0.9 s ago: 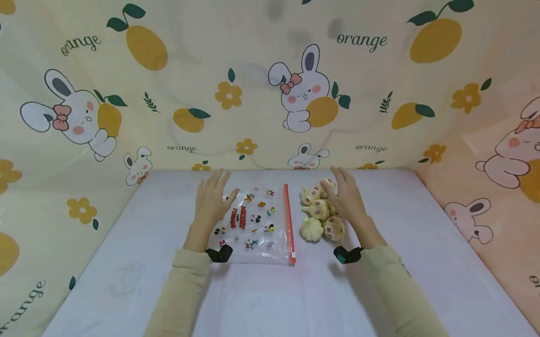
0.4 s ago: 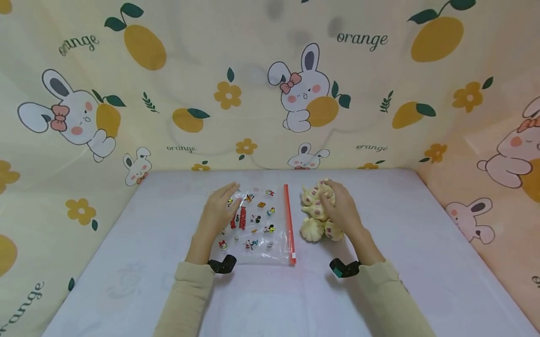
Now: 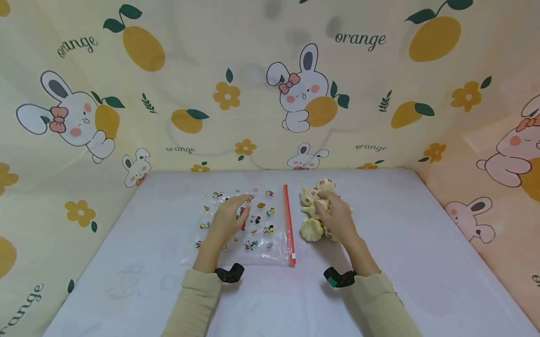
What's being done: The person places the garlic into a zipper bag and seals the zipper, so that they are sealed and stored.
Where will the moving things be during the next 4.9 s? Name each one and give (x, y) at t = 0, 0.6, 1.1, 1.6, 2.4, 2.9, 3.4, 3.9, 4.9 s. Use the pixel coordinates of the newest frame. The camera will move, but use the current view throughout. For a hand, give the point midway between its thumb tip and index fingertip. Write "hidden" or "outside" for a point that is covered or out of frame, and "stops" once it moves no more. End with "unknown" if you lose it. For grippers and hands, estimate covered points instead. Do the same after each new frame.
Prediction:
left hand: (255, 202) (274, 212) (291, 227) (298, 237) (299, 244) (298, 243) (297, 241) (295, 237) (289, 228)
right hand: (321, 199) (313, 205) (309, 204) (304, 204) (299, 208) (299, 207) (300, 206) (301, 205) (297, 206)

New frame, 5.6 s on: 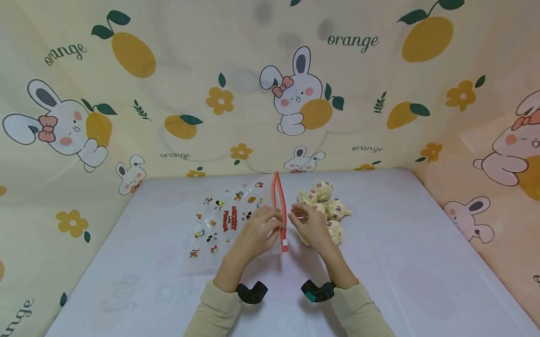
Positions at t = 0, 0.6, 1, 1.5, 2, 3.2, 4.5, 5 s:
left hand: (287, 228) (287, 228) (287, 228) (290, 229) (290, 229) (284, 219) (271, 213) (271, 214)
right hand: (294, 211) (293, 212) (292, 213) (291, 215) (292, 217) (289, 221) stops

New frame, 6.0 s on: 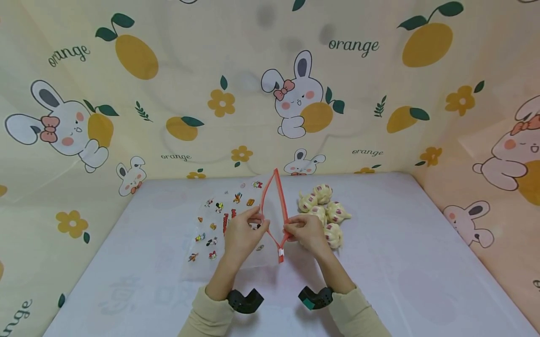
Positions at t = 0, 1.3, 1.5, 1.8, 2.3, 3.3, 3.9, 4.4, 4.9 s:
clear cartoon-printed zipper bag with red zip: (233, 225) (254, 215) (253, 215) (251, 219) stops
left hand: (270, 214) (255, 202) stops
right hand: (289, 225) (299, 217) (299, 216) (300, 213) (315, 210) (333, 224) (334, 227) stops

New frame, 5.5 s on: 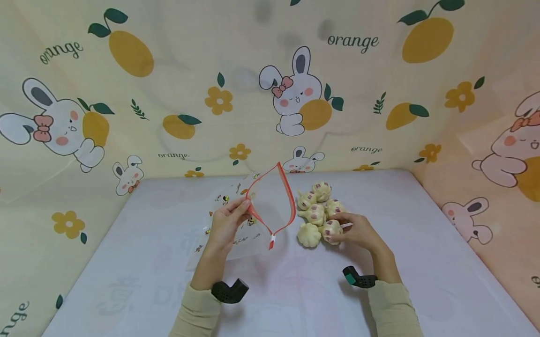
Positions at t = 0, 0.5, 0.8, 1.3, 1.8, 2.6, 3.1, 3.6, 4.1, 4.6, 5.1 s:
garlic bulb with purple spots: (332, 232) (334, 230) (335, 230) (338, 228) (335, 222) (322, 213) (317, 206) (316, 204) (310, 204) (303, 205) (296, 206)
right hand: (334, 228) (336, 227) (337, 227) (340, 226) (338, 219) (326, 210) (323, 204) (321, 202) (316, 203) (309, 205) (302, 206)

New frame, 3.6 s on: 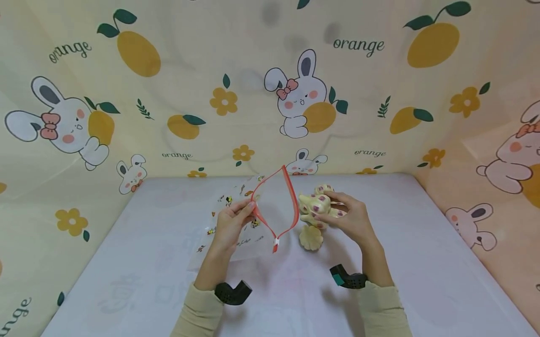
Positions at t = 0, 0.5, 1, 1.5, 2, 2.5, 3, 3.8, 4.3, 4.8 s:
garlic bulb with purple spots: (320, 206) (314, 206) (307, 207) (300, 208) (295, 209) (247, 227) stops
right hand: (325, 205) (319, 206) (312, 207) (306, 208) (303, 209) (308, 211) (312, 223) (314, 230) (309, 233) (308, 238)

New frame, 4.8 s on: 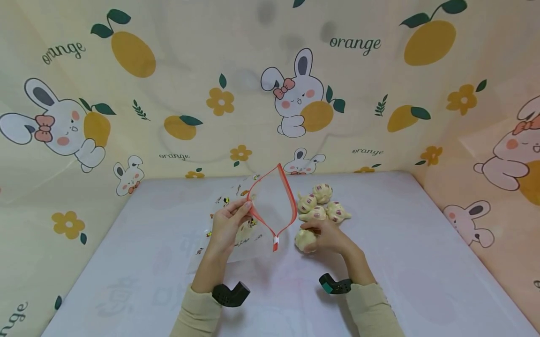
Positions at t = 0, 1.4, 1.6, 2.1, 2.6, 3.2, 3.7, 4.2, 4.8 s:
plain cream garlic bulb: (305, 241) (305, 237) (306, 234) (308, 229) (311, 223) (312, 216) (313, 211) (314, 208) (312, 207)
right hand: (307, 238) (310, 236) (311, 234) (313, 229) (316, 223) (319, 217) (321, 212) (322, 210) (319, 208)

